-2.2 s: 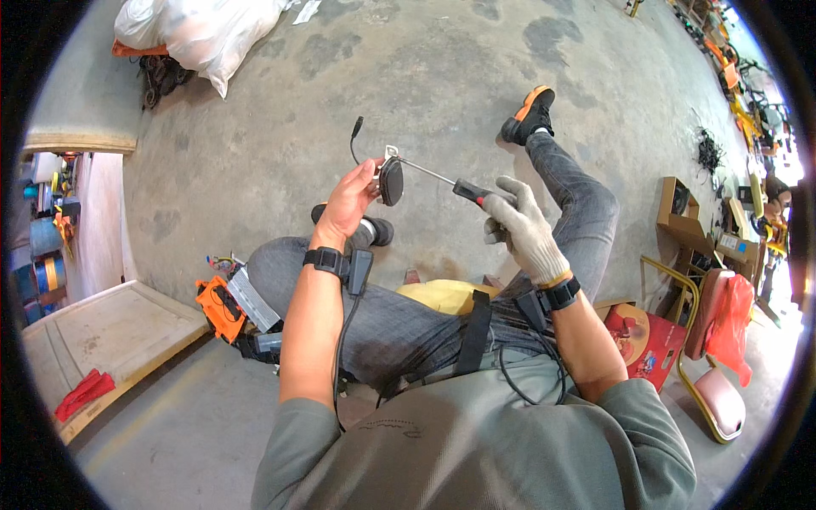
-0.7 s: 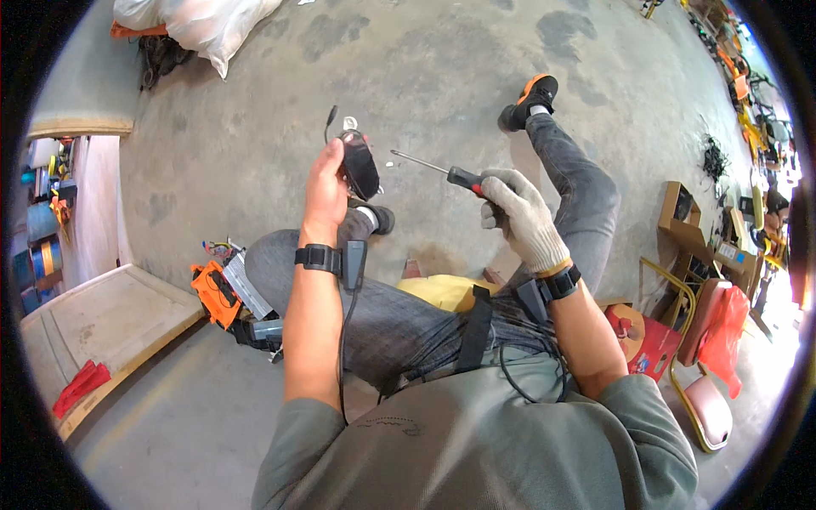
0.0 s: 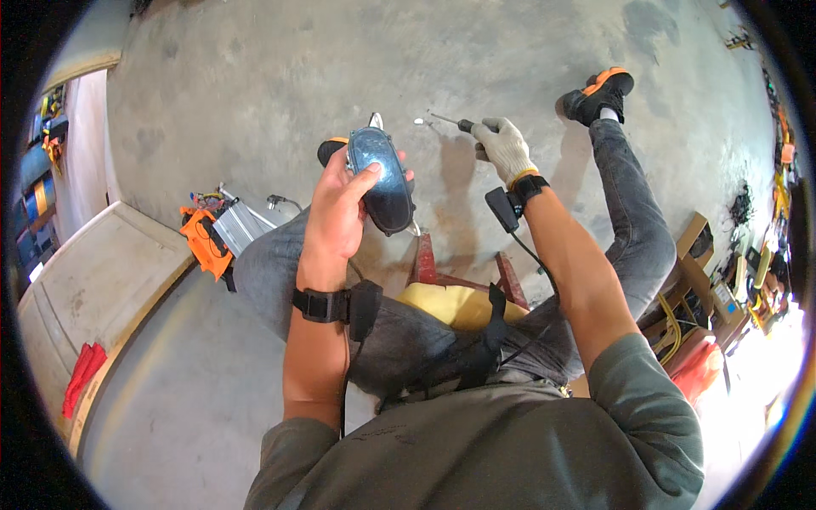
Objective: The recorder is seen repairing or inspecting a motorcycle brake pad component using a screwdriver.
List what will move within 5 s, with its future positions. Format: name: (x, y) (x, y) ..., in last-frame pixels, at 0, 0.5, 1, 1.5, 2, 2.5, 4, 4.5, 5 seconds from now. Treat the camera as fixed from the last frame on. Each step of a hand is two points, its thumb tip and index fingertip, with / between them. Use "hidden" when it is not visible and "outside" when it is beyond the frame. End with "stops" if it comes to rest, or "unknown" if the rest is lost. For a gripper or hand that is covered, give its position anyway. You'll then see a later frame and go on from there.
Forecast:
black oval component with metal brackets and cable: (381, 181) (379, 179) (388, 170) (418, 197) (429, 177) (444, 180) (420, 180) (420, 185) (423, 187)
screwdriver with black and red handle: (463, 125) (459, 121) (497, 146) (528, 237) (531, 236) (526, 244) (514, 240) stops
left hand: (377, 164)/(378, 141) (381, 173)/(392, 159) (400, 156)/(404, 146) (429, 182)/(437, 172) (440, 170)/(448, 157) (457, 179)/(465, 165) (430, 172)/(436, 158) (431, 174)/(437, 166) (433, 177)/(436, 166)
right hand: (475, 125)/(482, 126) (468, 120)/(475, 122) (537, 161)/(529, 150) (572, 261)/(559, 236) (568, 259)/(557, 236) (570, 266)/(559, 246) (559, 258)/(545, 234) (558, 258)/(546, 243) (556, 255)/(545, 242)

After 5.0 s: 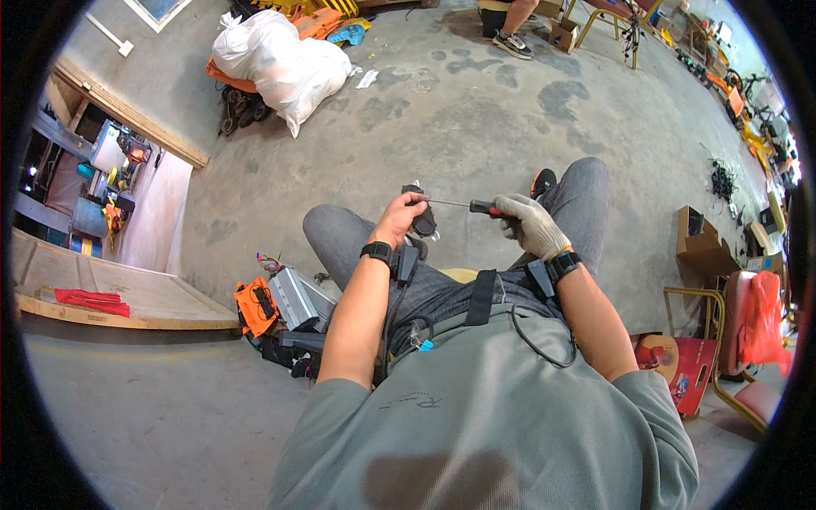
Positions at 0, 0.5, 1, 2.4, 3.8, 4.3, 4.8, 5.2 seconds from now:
left hand: (424, 202)/(426, 199) (421, 199)/(423, 199) (421, 197)/(423, 198) (421, 200)/(423, 201) (421, 199)/(419, 191) (418, 190)/(426, 179) stops

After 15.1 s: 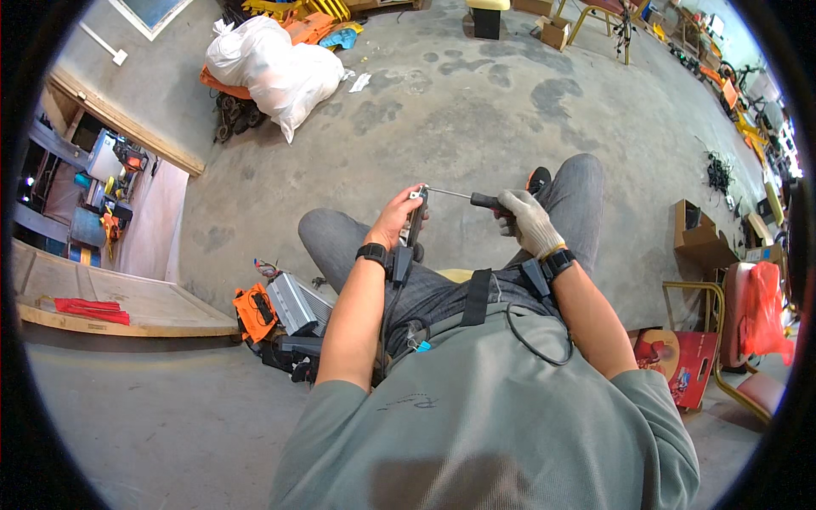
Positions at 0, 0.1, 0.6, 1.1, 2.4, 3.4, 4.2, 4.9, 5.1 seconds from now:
black oval component with metal brackets and cable: (417, 217) (417, 216) (418, 216) (385, 201) (414, 243) (304, 25) outside outside outside
screwdriver with black and red handle: (474, 198) (475, 199) (474, 198) (470, 197) (449, 218) outside outside outside outside
left hand: (420, 198)/(425, 186) (421, 198)/(425, 186) (421, 198)/(425, 185) (368, 179)/(383, 183) (410, 233)/(422, 245) (316, 17)/(329, 10) outside outside outside
right hand: (502, 198)/(501, 192) (500, 201)/(498, 195) (499, 197)/(497, 196) (491, 188)/(489, 197) (456, 209)/(464, 220) outside outside outside outside

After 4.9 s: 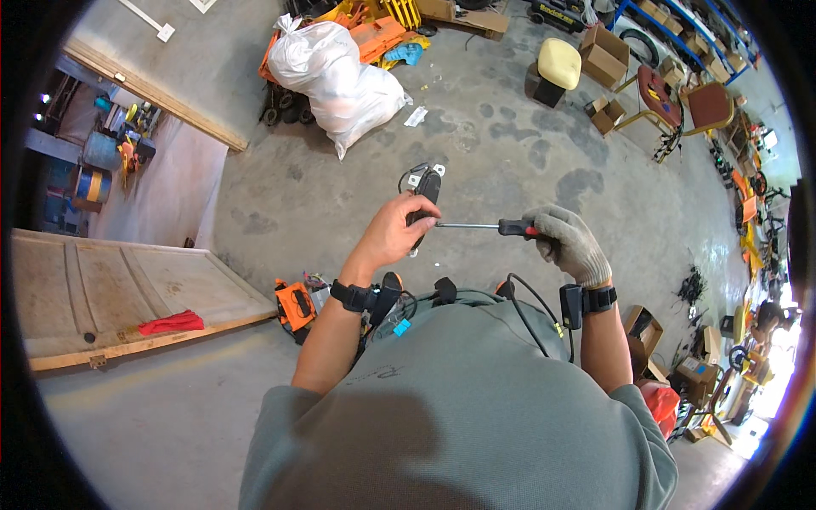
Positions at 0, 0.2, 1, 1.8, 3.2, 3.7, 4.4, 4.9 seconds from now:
black oval component with metal brackets and cable: (423, 204) (424, 206) (428, 195) (430, 227) (428, 219) (422, 222) stops

